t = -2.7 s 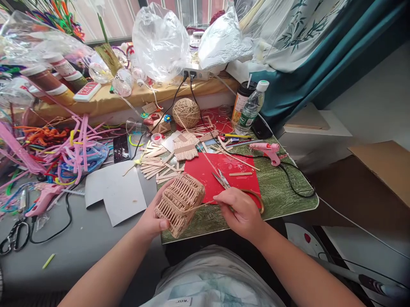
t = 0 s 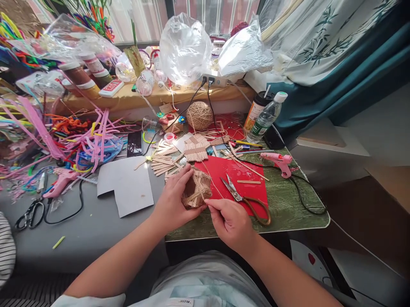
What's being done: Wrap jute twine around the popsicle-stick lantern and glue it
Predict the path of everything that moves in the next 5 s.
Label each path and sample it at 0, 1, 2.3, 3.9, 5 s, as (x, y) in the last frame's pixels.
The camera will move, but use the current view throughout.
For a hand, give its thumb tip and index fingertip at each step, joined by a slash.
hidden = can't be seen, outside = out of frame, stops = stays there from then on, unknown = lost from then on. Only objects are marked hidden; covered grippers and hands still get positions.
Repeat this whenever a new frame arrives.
popsicle-stick lantern: (196, 189) (194, 193) (197, 196) (192, 201) (202, 207)
jute twine strand: (210, 182) (214, 184) (215, 183) (229, 170) (225, 167)
left hand: (202, 206)/(195, 171) (201, 212)/(190, 170) (202, 213)/(192, 173) (185, 215)/(195, 178) (189, 220)/(214, 197)
right hand: (212, 209)/(203, 203) (217, 206)/(211, 205) (217, 205)/(214, 205) (219, 200)/(219, 202) (217, 193)/(216, 195)

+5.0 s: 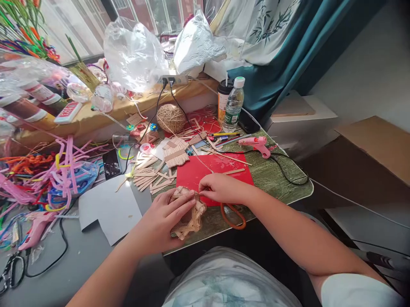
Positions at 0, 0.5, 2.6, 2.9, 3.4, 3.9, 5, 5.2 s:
popsicle-stick lantern: (188, 213) (190, 213) (190, 209) (189, 208) (187, 208) (182, 215) stops
jute twine strand: (204, 165) (205, 165) (203, 159) (200, 158) (202, 160) (198, 164) (193, 179) (188, 179)
left hand: (178, 230)/(196, 201) (180, 228)/(198, 205) (183, 225)/(197, 198) (184, 225)/(197, 198) (191, 237)/(195, 196) (193, 200)/(193, 202) (191, 197)/(189, 197) (192, 196)/(189, 197)
right hand: (202, 194)/(202, 195) (201, 192)/(201, 196) (200, 190)/(201, 193) (197, 186)/(195, 192) (194, 191)/(199, 194) (194, 206)/(198, 199) (199, 203)/(188, 201) (203, 219)/(197, 206)

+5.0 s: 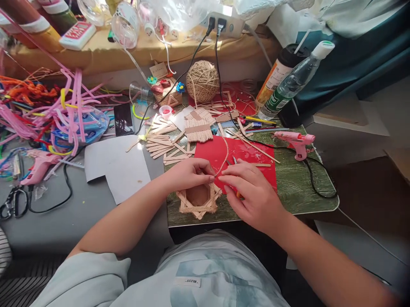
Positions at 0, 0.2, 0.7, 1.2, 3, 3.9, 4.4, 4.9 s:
popsicle-stick lantern: (198, 195) (199, 196) (195, 191) (194, 184) (194, 180) stops
jute twine strand: (224, 160) (215, 159) (209, 154) (204, 152) stops
pink hot glue gun: (296, 142) (296, 142) (296, 142) (296, 142) hidden (236, 167) (236, 170) (236, 165)
left hand: (216, 179)/(211, 179) (216, 179)/(211, 179) (211, 171)/(206, 172) (207, 164)/(204, 165) stops
right hand: (228, 190)/(218, 184) (225, 206)/(225, 192) (212, 204)/(215, 189) (211, 195)/(211, 181) unknown

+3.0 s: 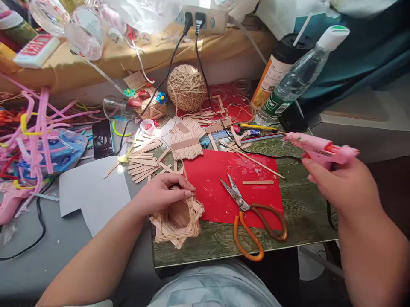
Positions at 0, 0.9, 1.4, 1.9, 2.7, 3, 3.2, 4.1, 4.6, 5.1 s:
pink hot glue gun: hidden (227, 199) (227, 200) (225, 199) (245, 221) (231, 211) (235, 216) (231, 237) (233, 235) (235, 237)

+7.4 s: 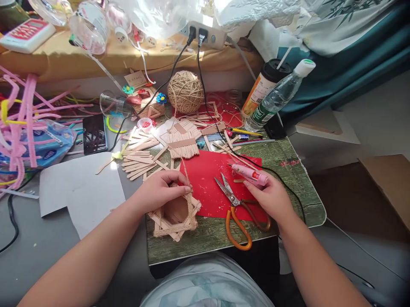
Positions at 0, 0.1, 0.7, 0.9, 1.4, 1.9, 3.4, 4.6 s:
long translucent glue stick: (251, 142) (251, 142) (252, 144) (253, 145) (267, 152) (345, 205) (324, 239) (333, 210)
right hand: (245, 181)/(246, 178) (245, 185)/(247, 178) (264, 147)/(258, 141) (268, 147)/(263, 144) (279, 156)/(273, 155) (297, 185)/(293, 181) (285, 186)/(266, 186) (260, 177)/(260, 176)

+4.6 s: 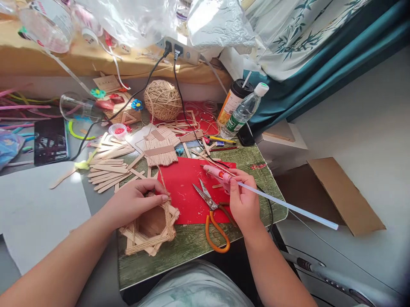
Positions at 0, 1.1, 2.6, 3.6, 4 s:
pink hot glue gun: (221, 177) (219, 175) (207, 218) (207, 225) (206, 227)
long translucent glue stick: (287, 206) (275, 206) (283, 224) (280, 248) (281, 245)
right hand: (233, 181)/(232, 180) (222, 181)/(223, 171) (200, 228)/(205, 230) (198, 230)/(209, 239) (199, 233)/(210, 241)

